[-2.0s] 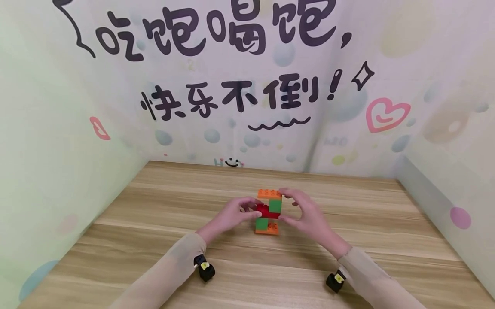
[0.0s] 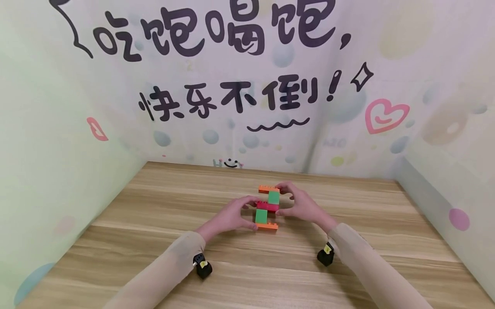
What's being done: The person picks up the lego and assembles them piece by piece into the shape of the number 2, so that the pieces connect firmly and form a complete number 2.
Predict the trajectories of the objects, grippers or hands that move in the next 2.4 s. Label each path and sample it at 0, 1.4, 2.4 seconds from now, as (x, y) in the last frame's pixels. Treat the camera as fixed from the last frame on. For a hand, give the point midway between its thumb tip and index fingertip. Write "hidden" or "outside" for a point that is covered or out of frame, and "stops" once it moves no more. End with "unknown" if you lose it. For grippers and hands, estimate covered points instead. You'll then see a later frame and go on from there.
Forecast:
orange, green and red lego assembly: (268, 208) (268, 215) (269, 219)
right hand: (274, 200) (274, 207) (275, 211)

